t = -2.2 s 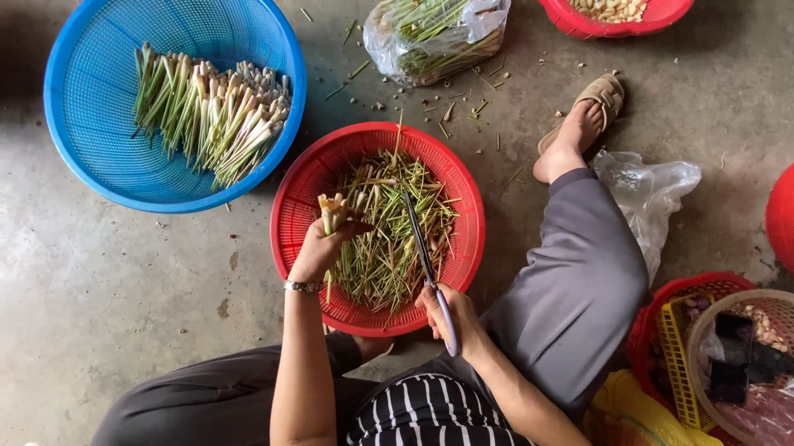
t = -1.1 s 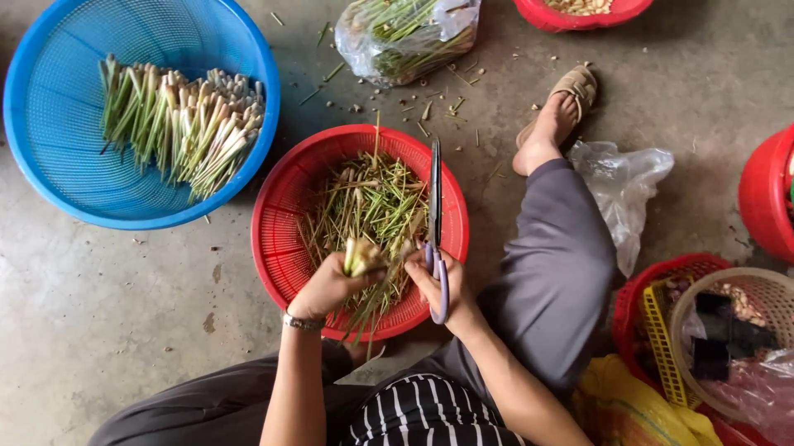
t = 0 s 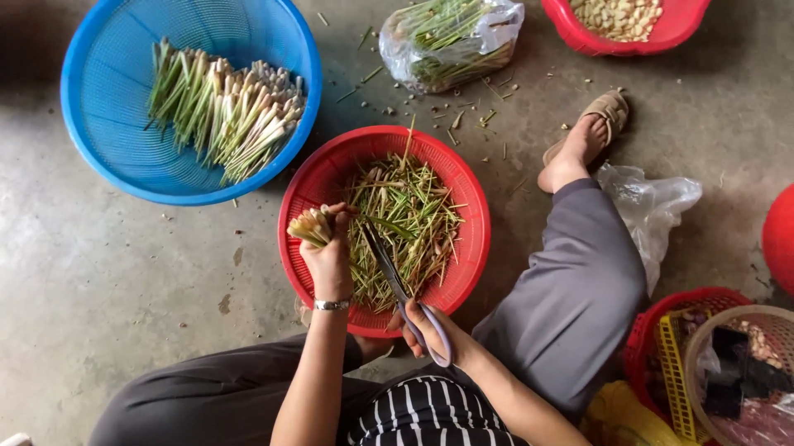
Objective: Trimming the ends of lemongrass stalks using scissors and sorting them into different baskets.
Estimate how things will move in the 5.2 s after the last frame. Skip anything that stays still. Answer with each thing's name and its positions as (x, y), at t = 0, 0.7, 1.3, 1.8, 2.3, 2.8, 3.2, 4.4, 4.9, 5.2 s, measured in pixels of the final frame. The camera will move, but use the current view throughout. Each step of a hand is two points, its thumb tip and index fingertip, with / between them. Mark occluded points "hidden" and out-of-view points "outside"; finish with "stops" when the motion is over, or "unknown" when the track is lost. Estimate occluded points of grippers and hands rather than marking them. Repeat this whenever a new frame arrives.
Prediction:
purple-handled scissors: (403, 297) (543, 253) (506, 260) (482, 260) (468, 261) (482, 280) (542, 395) (573, 244) (514, 291) (498, 301)
bunch of lemongrass stalks: (318, 228) (387, 281) (321, 241) (355, 201) (360, 225) (326, 215) (335, 206) (195, 119) hidden hidden
left hand: (342, 218)/(339, 208) (400, 277)/(397, 276) (333, 248)/(329, 253) (365, 202)/(355, 203) (373, 228)/(361, 228) (344, 221)/(337, 228) (354, 219)/(340, 224) (251, 118)/(203, 100) (341, 221)/(324, 232) (365, 266)/(340, 231)
right hand: (417, 303)/(394, 334) (521, 276)/(511, 290) (493, 274)/(486, 295) (469, 273)/(468, 293) (455, 273)/(456, 292) (464, 302)/(463, 290) (524, 445)/(543, 402) (559, 293)/(572, 265) (496, 324)/(526, 302) (483, 333)/(510, 301)

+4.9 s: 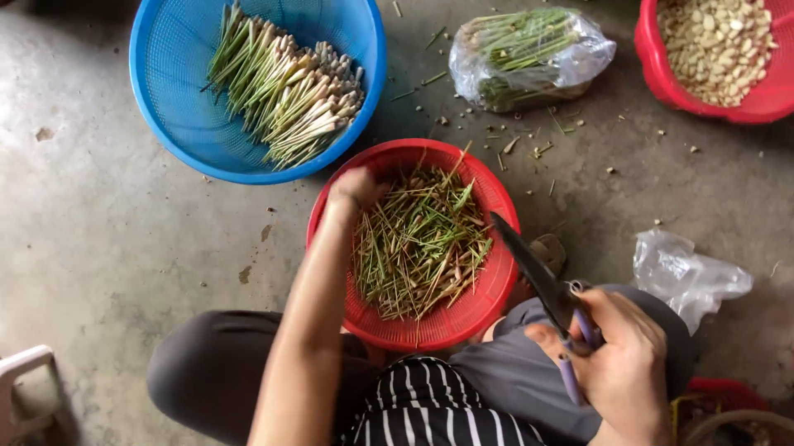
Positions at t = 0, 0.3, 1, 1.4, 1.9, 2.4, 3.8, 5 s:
purple-handled scissors: (556, 305) (539, 311) (543, 316) (559, 317) (564, 316) (553, 300) (439, 296) hidden
handful of lemongrass trimmings: hidden (401, 208) (389, 222) (391, 235) hidden hidden hidden hidden
left hand: (386, 190)/(366, 197) (397, 239)/(380, 200) (378, 243)/(374, 237) (382, 256)/(373, 241) (366, 229)/(375, 206) (392, 233)/(384, 239) (397, 191)/(394, 183) (399, 214)/(391, 211)
right hand: (529, 331)/(565, 318) (516, 336)/(551, 314) (521, 339)/(557, 331) (531, 339)/(563, 322) (533, 336)/(566, 322) (526, 323)/(562, 315) (461, 303)/(420, 338) unknown

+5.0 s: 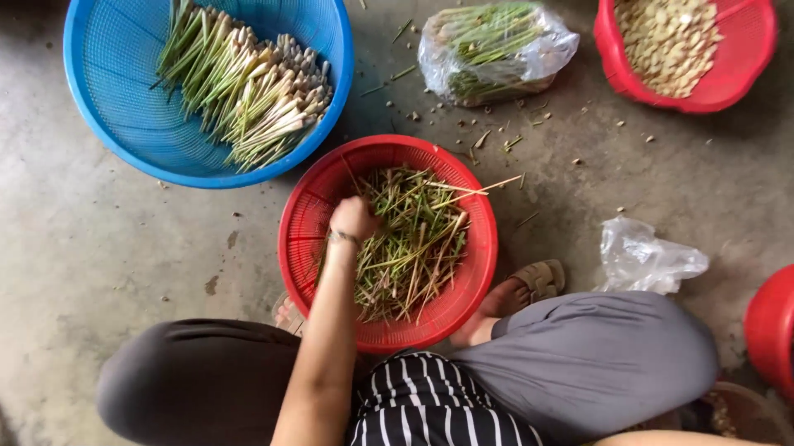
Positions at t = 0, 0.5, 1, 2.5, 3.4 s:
purple-handled scissors: hidden (444, 278) (416, 279) (645, 264) (624, 256)
single lemongrass stalk: hidden (394, 175) (373, 167) hidden hidden
left hand: (377, 215)/(369, 214) (387, 203)/(388, 191) (393, 193)/(394, 185) (386, 242)/(364, 218) (412, 284)/(433, 265)

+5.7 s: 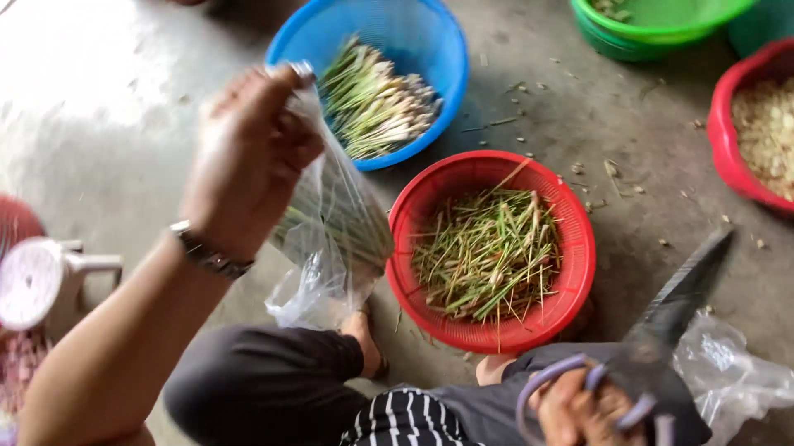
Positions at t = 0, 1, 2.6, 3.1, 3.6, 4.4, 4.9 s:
purple-handled scissors: (645, 347) (573, 396) (384, 314) (390, 270) (342, 283) (381, 240) (408, 274)
clear plastic bag of lemongrass: (328, 229) (264, 240) (299, 227) (309, 235) (294, 240) (302, 238) (302, 238)
thick bundle of untrimmed lemongrass: hidden hidden hidden hidden (277, 254) (199, 216) (310, 226)
left hand: (293, 75)/(295, 83) (247, 202)/(259, 201) (349, 243)/(352, 234) (335, 234)/(333, 234) (315, 235)/(313, 237) (216, 204)/(212, 191) (326, 231)/(298, 200)
right hand: (592, 399)/(571, 394) (504, 413)/(516, 400) (366, 327)/(378, 342) (375, 278)/(387, 297) (331, 297)/(345, 303) (377, 259)/(382, 255) (391, 292)/(400, 282)

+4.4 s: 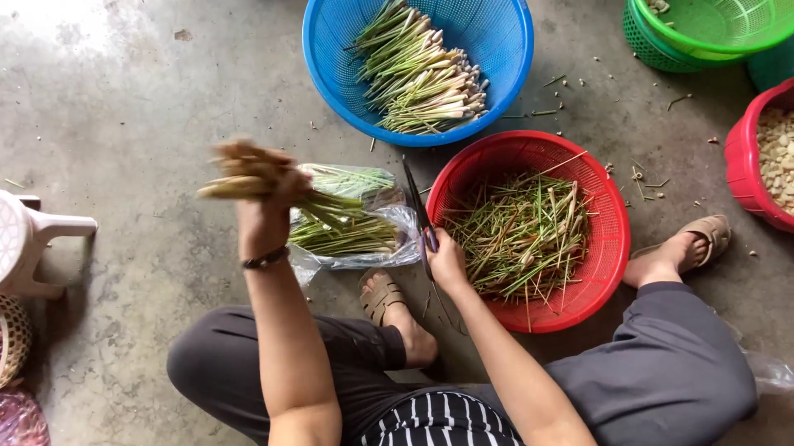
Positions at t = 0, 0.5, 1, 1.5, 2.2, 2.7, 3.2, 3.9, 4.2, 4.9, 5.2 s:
purple-handled scissors: (424, 225) (476, 258) (597, 278) (515, 295) (520, 320) (530, 302) (518, 308) (519, 314) (520, 313) (541, 312) (525, 296)
thick bundle of untrimmed lemongrass: (283, 188) (341, 210) (337, 207) (347, 225) stops
small bunch of long lemongrass stalks: hidden hidden hidden (388, 201) (474, 267) (471, 257) (471, 259) (461, 242) (469, 246) (480, 259) (479, 290)
left hand: (303, 176)/(295, 162) (357, 215)/(328, 181) (342, 212)/(333, 207) (405, 203)/(409, 182) (489, 284)/(489, 277) (488, 272)/(480, 264) (477, 273)/(474, 263) (476, 249)/(481, 237) (482, 253)/(492, 241) (491, 274)/(495, 268) (499, 307)/(506, 302)
right hand: (420, 245)/(424, 241) (459, 275)/(465, 266) (562, 300)/(568, 288) (505, 311)/(507, 302) (502, 314)/(518, 338) (511, 312)/(528, 325) (504, 314)/(525, 332) (501, 316)/(517, 336) (502, 314)/(516, 336) (514, 308)/(529, 320) (514, 308)/(522, 303)

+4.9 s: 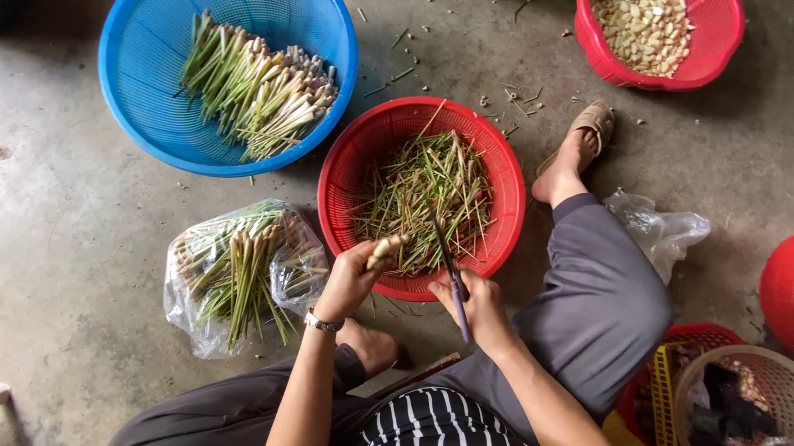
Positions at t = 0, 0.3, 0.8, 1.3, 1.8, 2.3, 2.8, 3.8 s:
purple-handled scissors: (453, 278) (427, 274) (503, 236) (436, 263) (414, 320) (412, 306) (426, 295) hidden
small bunch of long lemongrass stalks: (376, 255) (385, 288) (380, 274) (345, 253) (297, 231) (315, 231) (340, 259) (171, 142)
left hand: (391, 265)/(394, 256) (408, 296)/(415, 286) (403, 277)/(410, 260) (360, 239)/(366, 239) (214, 247)/(255, 202) (265, 239)/(297, 220) (317, 244)/(345, 254) (168, 128)/(160, 122)
right hand: (427, 286)/(446, 289) (422, 290)/(428, 281) (466, 242)/(463, 258) (432, 282)/(440, 270) (415, 334)/(416, 350) (423, 321)/(404, 339) (426, 303)/(427, 335) (547, 125)/(542, 133)

